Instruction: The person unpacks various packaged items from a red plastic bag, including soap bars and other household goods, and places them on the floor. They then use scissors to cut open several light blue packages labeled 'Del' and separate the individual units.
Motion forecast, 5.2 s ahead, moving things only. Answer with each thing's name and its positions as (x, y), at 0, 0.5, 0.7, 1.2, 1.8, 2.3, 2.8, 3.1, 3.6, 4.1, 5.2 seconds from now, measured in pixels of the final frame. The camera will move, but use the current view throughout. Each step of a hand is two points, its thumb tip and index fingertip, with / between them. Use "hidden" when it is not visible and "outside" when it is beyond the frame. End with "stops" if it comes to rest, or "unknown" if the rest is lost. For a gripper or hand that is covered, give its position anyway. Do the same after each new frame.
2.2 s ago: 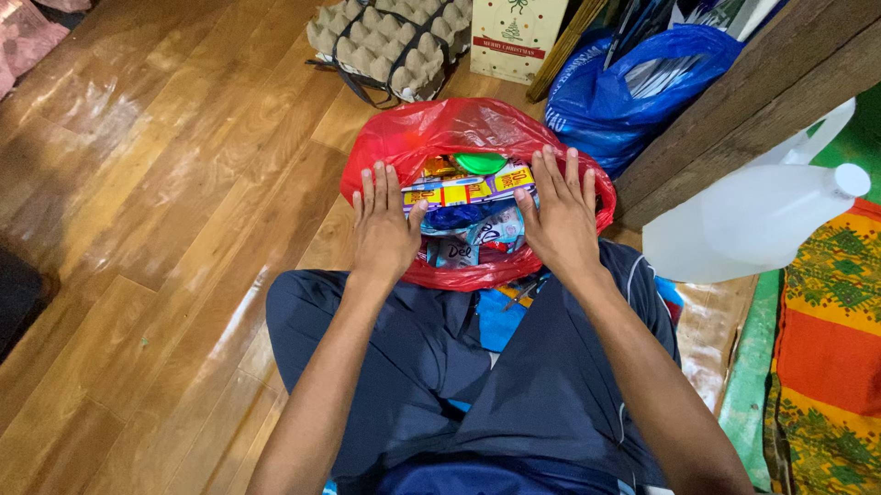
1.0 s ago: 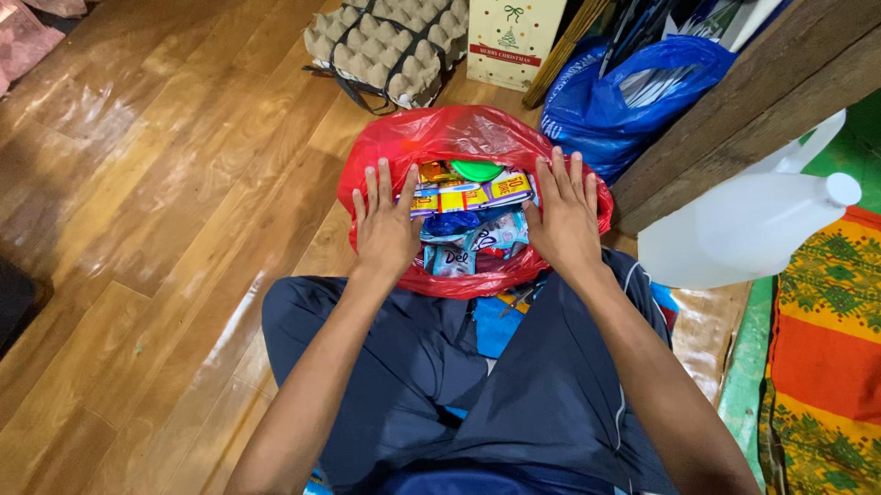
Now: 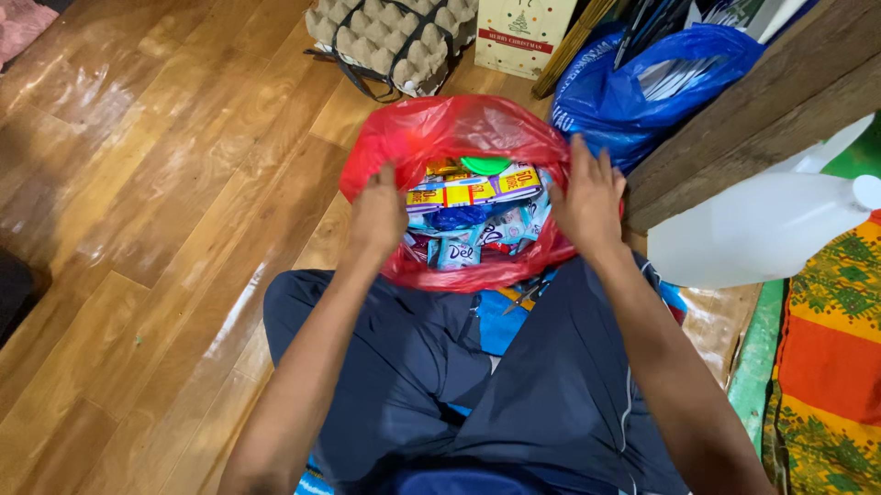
red plastic bag: (465, 190) (483, 199) (478, 196) (469, 188) (460, 195) (468, 193) (483, 224) stops
light blue Del sachet strip: (479, 239) (479, 239) (479, 239) (479, 239) (479, 239) (479, 239) (479, 239) (538, 236) (555, 230) (532, 222) (474, 29)
left hand: (403, 197)/(389, 159) (380, 152)/(387, 152) (368, 167)/(387, 152) (344, 123)/(356, 118) (435, 124)/(434, 109) (458, 121)/(460, 74) (489, 241)/(486, 181) (489, 238)/(484, 165) (504, 234)/(493, 150) (535, 194)/(544, 113) outside
right hand: (553, 187)/(580, 141) (541, 197)/(558, 172) (578, 167)/(567, 148) (582, 133)/(572, 139) (514, 132)/(518, 132) (508, 164)/(495, 154) (551, 217)/(569, 195) (556, 207)/(575, 182) (601, 192)/(607, 204) (618, 158)/(600, 157) (604, 155)/(539, 134)

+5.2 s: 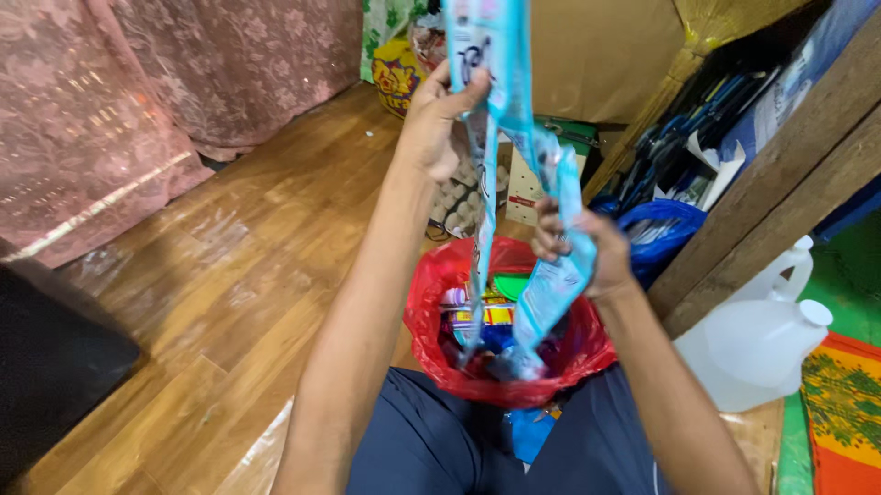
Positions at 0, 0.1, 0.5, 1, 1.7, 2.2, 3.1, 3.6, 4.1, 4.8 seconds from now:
light blue Del sachet strip: (502, 151) (495, 165) (478, 172) (490, 166) (431, 227) (359, 237) (265, 318) (252, 379) (259, 367) (259, 367)
light blue Del sachet strip: hidden hidden hidden hidden hidden hidden (513, 338) (513, 338) (490, 332) (463, 326)
left hand: (483, 79)/(481, 62) (461, 65)/(462, 53) (455, 71)/(451, 62) (478, 70)/(471, 66) (306, 158)/(325, 148) (312, 317)/(314, 300) (242, 364)/(195, 333) (301, 340)/(245, 313) (410, 307)/(389, 264) (481, 361)/(482, 348)
right hand: (576, 223)/(540, 214) (575, 198)/(531, 197) (542, 211)/(519, 221) (517, 206)/(508, 207) (528, 235)/(515, 204) (369, 168)/(345, 139) (277, 283)/(258, 256) (301, 311)/(304, 281) (410, 296)/(417, 265) (537, 339)/(535, 334)

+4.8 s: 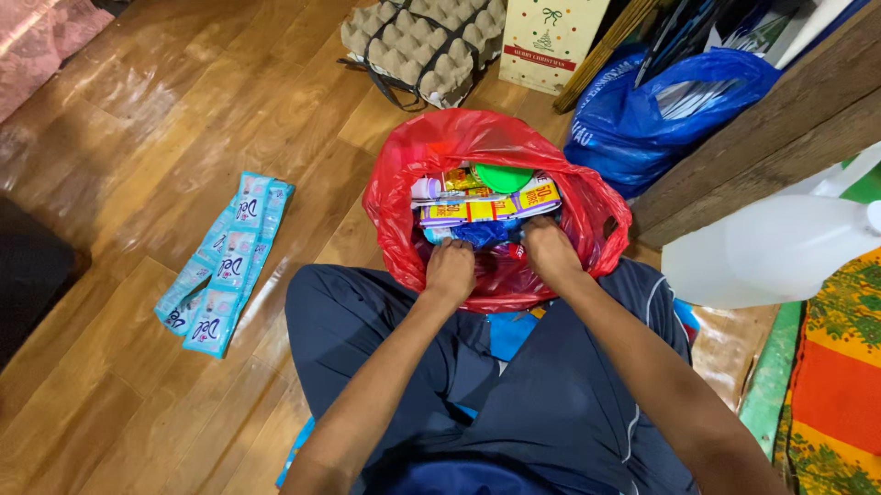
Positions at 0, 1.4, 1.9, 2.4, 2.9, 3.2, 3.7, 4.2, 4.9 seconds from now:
light blue Del sachet strip: (440, 237) (447, 190) (238, 210) (85, 293) (250, 304) (265, 285) (261, 292) stops
purple Pantene sachet pack: (489, 208) (489, 208) (489, 208) (489, 208) (489, 208) (489, 208) (438, 233) (467, 228) (472, 193)
left hand: (464, 269)/(465, 253) (445, 214)/(420, 172) (261, 239)/(231, 215) (116, 311)/(92, 299) (213, 308)/(174, 300) (241, 287)/(209, 272) (376, 246)/(380, 222) (424, 256)/(438, 240) (456, 205)/(452, 184)
right hand: (528, 241)/(527, 234) (499, 180)/(490, 166) (276, 190)/(271, 178) (86, 263)/(84, 252) (234, 247)/(222, 239) (264, 235)/(256, 226) (473, 218)/(463, 210) (510, 230)/(497, 214) (509, 147)/(535, 90)

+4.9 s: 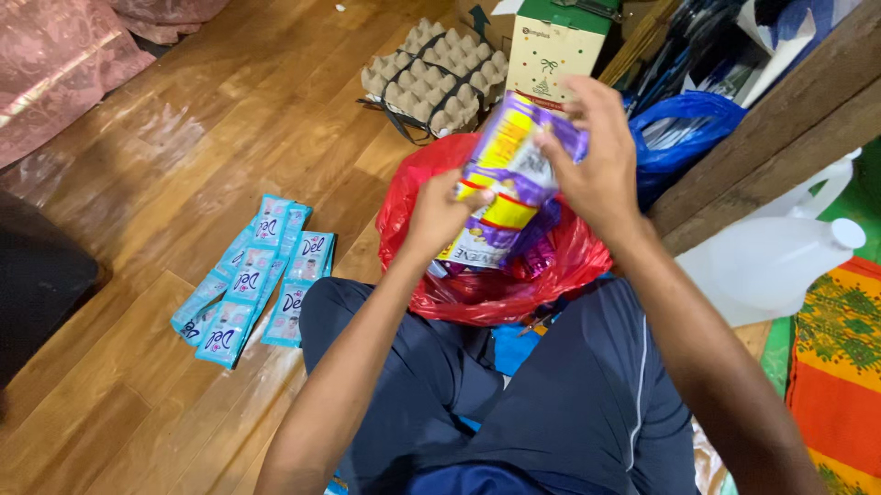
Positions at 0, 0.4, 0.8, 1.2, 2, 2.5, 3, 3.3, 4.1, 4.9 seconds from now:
purple Pantene sachet pack: (507, 186) (445, 190) (397, 159) (356, 172) (366, 173) stops
packaged toothbrush: hidden hidden (447, 234) (447, 234) (453, 238) (480, 228) (584, 175) (702, 223) (743, 335) (767, 336)
left hand: (490, 197)/(487, 180) (426, 187)/(427, 178) (329, 201)/(328, 197) (315, 221)/(310, 221) (434, 221)/(444, 212) (455, 234)/(454, 213) (491, 190)/(466, 129) (494, 199)/(470, 147) (475, 202)/(450, 164) (454, 184)/(426, 147)
right hand: (545, 140)/(570, 91) (461, 194)/(452, 177) (402, 144)/(396, 133) (361, 150)/(359, 142) (473, 252)/(466, 236) (522, 234)/(516, 231) (627, 212)/(612, 229) (732, 282)/(712, 284) (724, 329)/(738, 323) (745, 324)/(761, 349)

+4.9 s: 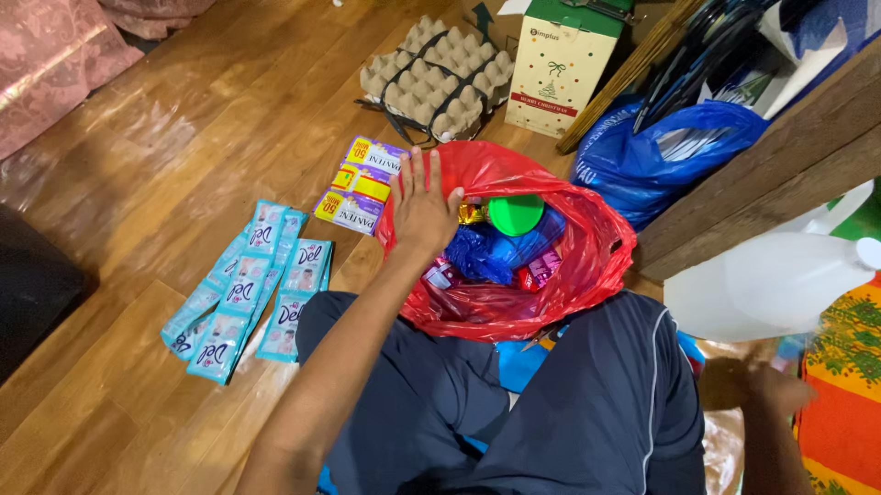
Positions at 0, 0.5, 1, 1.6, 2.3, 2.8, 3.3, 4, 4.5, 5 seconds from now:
packaged toothbrush: (787, 352) (663, 91) outside (567, 6) stops
white and pink Rexona sachet pack: hidden hidden hidden hidden (472, 185) (472, 185) (459, 205) (549, 189) (484, 152) (459, 147)
small blue plastic bag of goods: (501, 250) (501, 250) (501, 250) (501, 250) (499, 236) (507, 285) (506, 310) stops
left hand: (459, 192)/(430, 152) (453, 136)/(419, 102) (428, 76)/(394, 39) (464, 191)/(484, 162) (466, 271)/(472, 261) (520, 341)/(517, 330) (481, 280)/(481, 284) (531, 191)/(533, 177) (472, 135)/(480, 111) (453, 113)/(463, 106)
right hand: (762, 338)/(778, 363) (639, 187)/(665, 184) outside (542, 83)/(546, 81) (502, 275)/(489, 257) (512, 270)/(494, 266) (472, 246)/(481, 212) (533, 246)/(529, 242) (478, 216)/(496, 184) (472, 168)/(470, 157)

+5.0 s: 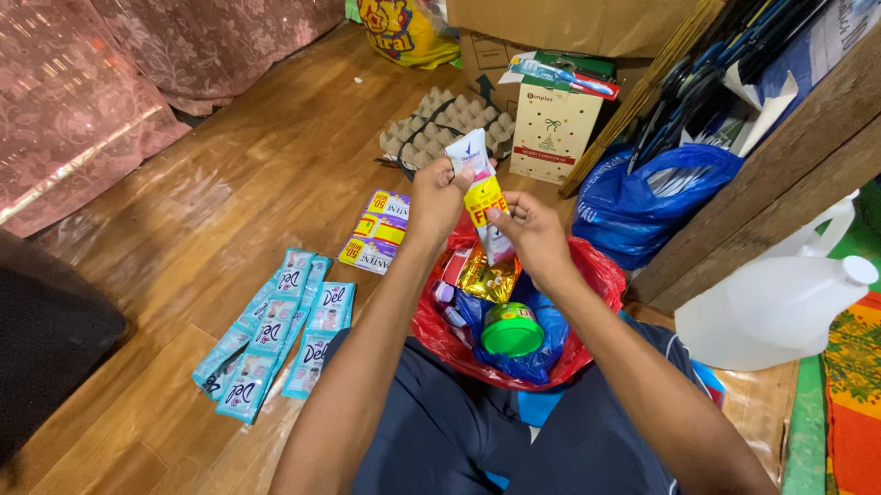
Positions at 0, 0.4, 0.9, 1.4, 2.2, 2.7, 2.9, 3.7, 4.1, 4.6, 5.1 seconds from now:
white and pink Rexona sachet pack: (482, 197) (476, 181) (429, 186) (370, 212) (379, 243) stops
gold keratin sachet pack: (489, 275) (489, 275) (489, 275) (489, 275) (502, 245) (501, 235) (503, 235) (333, 141) (347, 207) stops
red and magenta sachet strip: (553, 258) (553, 258) (553, 258) (553, 258) (553, 258) (553, 258) (553, 258) (553, 258) (444, 274) (446, 283) (497, 276)
left hand: (473, 169)/(482, 162) (473, 162)/(473, 143) (446, 200)/(432, 195) (387, 220)/(344, 198) (493, 299)/(491, 238) (472, 218)/(480, 218) (472, 216)/(480, 217) (341, 182)/(329, 171) (396, 232)/(379, 206) (430, 302)/(436, 272) (476, 312)/(484, 273)
right hand: (491, 213)/(489, 203) (494, 194)/(490, 184) (444, 234)/(445, 227) (467, 242)/(467, 246) (504, 248)/(501, 246) (541, 210)/(550, 195) (527, 230)/(517, 221) (493, 244)/(490, 247) (457, 257)/(458, 252) (462, 298)/(461, 283) (537, 274)/(530, 259)

